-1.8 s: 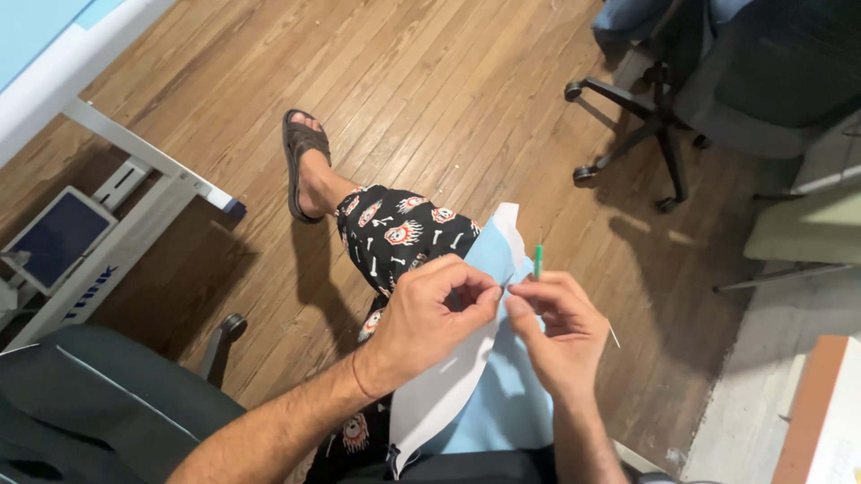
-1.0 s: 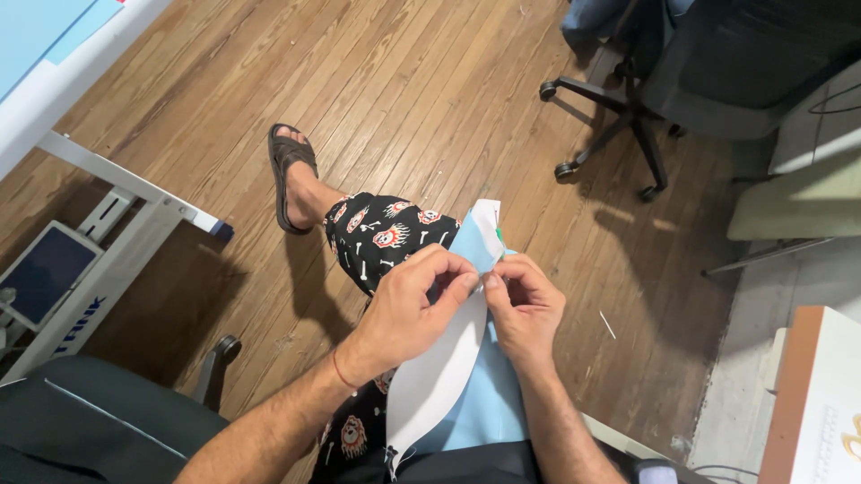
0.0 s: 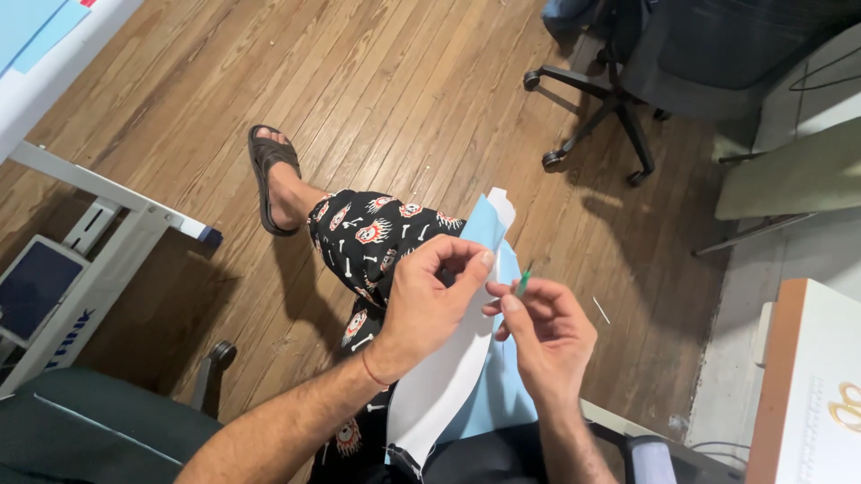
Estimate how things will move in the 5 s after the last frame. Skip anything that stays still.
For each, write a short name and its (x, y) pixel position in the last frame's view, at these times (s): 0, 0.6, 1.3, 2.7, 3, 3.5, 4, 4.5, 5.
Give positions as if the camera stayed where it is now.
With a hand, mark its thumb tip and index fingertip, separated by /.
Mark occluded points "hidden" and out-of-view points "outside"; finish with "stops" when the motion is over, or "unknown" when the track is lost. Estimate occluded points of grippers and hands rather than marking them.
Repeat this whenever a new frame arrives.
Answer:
light blue and white fabric piece: (468, 352) (469, 352) (465, 350) (464, 347) (462, 351) (465, 351) (471, 345) (446, 331) (443, 322)
green seam ripper with clear handle: (522, 285) (497, 291) (484, 294) (515, 266) (518, 257) (527, 251) (529, 245) (477, 243) (475, 246)
left hand: (487, 257)/(486, 266) (488, 261)/(488, 268) (471, 252)/(473, 259) (461, 251)/(460, 252) (455, 247)/(461, 253) (468, 247)/(470, 250) (444, 247)/(455, 251) (424, 254)/(443, 257) (416, 249)/(436, 257)
right hand: (509, 298)/(515, 289) (485, 310)/(500, 307) (474, 309)/(488, 301) (472, 256)/(474, 254) (469, 250)/(472, 253) (532, 251)/(503, 261) (525, 258)/(537, 242) (497, 233)/(473, 232) (495, 241)/(477, 239)

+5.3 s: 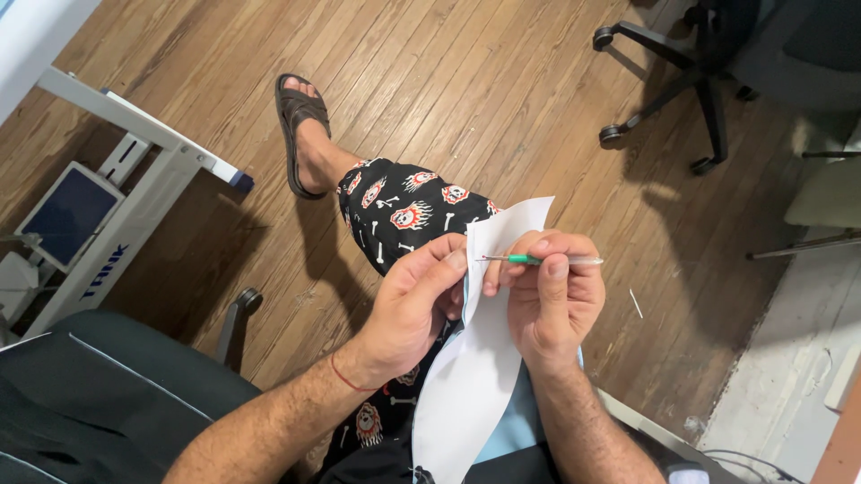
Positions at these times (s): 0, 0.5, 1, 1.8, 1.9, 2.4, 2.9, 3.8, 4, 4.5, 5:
green seam ripper with clear handle: (533, 259) (531, 257) (525, 252) (534, 256) (533, 256) (508, 266) (532, 256) (524, 244) (515, 244) (531, 248) (527, 246)
right hand: (557, 259)/(536, 253) (557, 256)/(539, 248) (546, 249)/(527, 244) (562, 259)/(543, 251) (561, 258)/(542, 250) (532, 257)/(509, 259) (561, 259)/(542, 251) (547, 241)/(524, 234) (534, 237)/(509, 237) (558, 246)/(539, 237) (550, 247)/(529, 238)

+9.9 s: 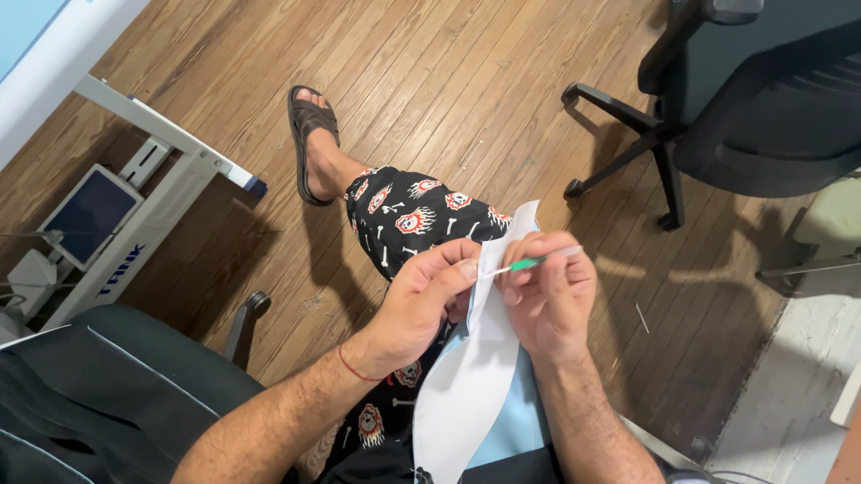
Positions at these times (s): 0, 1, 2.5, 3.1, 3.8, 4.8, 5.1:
light blue and white fabric piece: (487, 347) (491, 358) outside outside (621, 393) (648, 309) (649, 307)
green seam ripper with clear handle: (527, 263) (606, 249) outside outside (757, 366) (725, 244) (722, 242)
left hand: (475, 268)/(485, 276) (489, 284)/(494, 294) outside outside (635, 315)/(634, 325) (652, 234)/(655, 240) (650, 233)/(654, 238)
right hand: (557, 255)/(529, 250) (660, 247)/(597, 240) outside outside (777, 373)/(759, 354) (740, 249)/(737, 246) (738, 243)/(730, 242)

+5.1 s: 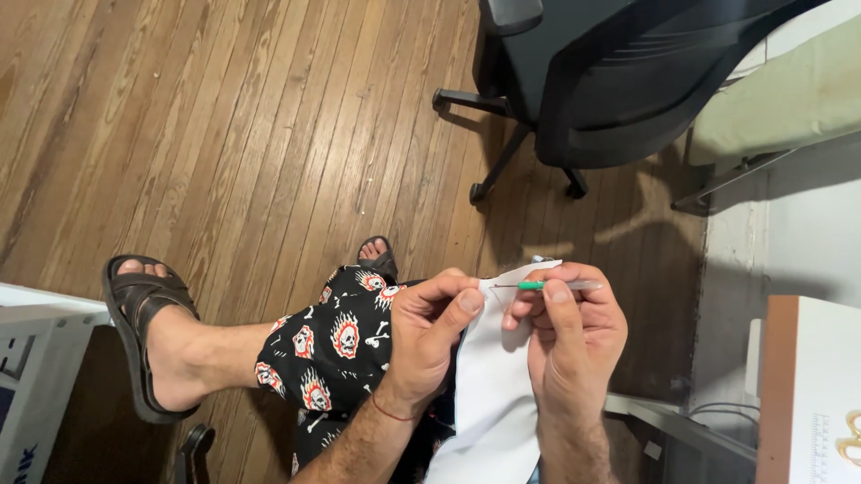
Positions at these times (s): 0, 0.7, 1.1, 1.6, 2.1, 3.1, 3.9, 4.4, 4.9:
light blue and white fabric piece: (494, 380) (490, 386) (508, 393) (490, 450) (468, 479) outside (504, 452) (510, 442) (511, 442)
green seam ripper with clear handle: (541, 285) (550, 282) (566, 297) (561, 317) (561, 355) outside (561, 396) (570, 420) (567, 431)
left hand: (475, 296)/(485, 294) (469, 292)/(475, 301) (476, 286)/(480, 291) (449, 323)/(472, 302) (458, 370)/(458, 328) outside (493, 426)/(484, 451) (483, 450)/(466, 460) (481, 451)/(481, 466)
right hand: (554, 284)/(549, 281) (564, 280)/(555, 278) (523, 280)/(552, 302) (477, 306)/(543, 330) (473, 331)/(536, 369) outside (575, 409)/(548, 377) (574, 448)/(579, 412) (570, 464)/(575, 426)

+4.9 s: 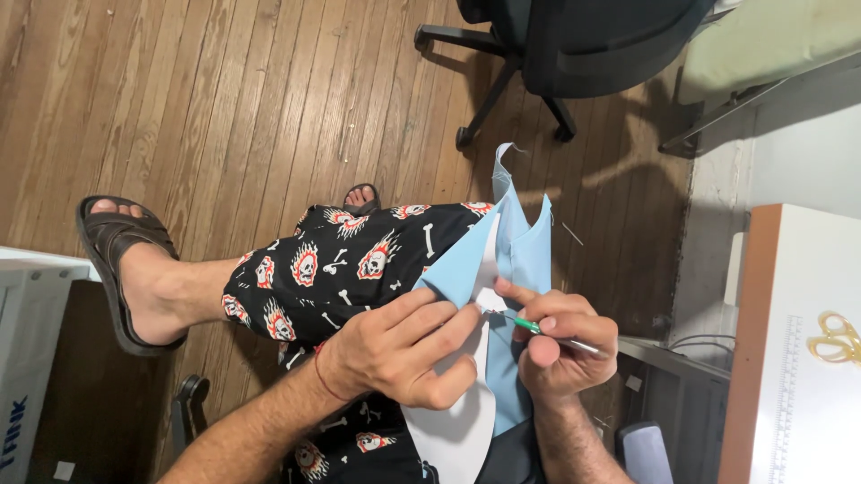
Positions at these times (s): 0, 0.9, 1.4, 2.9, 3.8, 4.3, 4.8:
light blue and white fabric piece: (487, 343) (479, 339) (480, 339) (482, 351) (467, 344) (463, 351) (489, 351)
green seam ripper with clear handle: (542, 332) (509, 329) (593, 317) (497, 270) (503, 277) (499, 288) (556, 284)
left hand: (457, 351)/(457, 365) (455, 363)/(445, 365) (457, 335)/(453, 336) (425, 283)/(458, 257) (413, 264)/(427, 269) (416, 267)/(433, 278) (465, 298)/(478, 293)
right hand: (544, 359)/(551, 329) (488, 354)/(523, 341) (587, 344)/(589, 314) (505, 261)/(507, 263) (509, 270)/(508, 266) (505, 279)/(504, 275) (588, 260)/(555, 280)

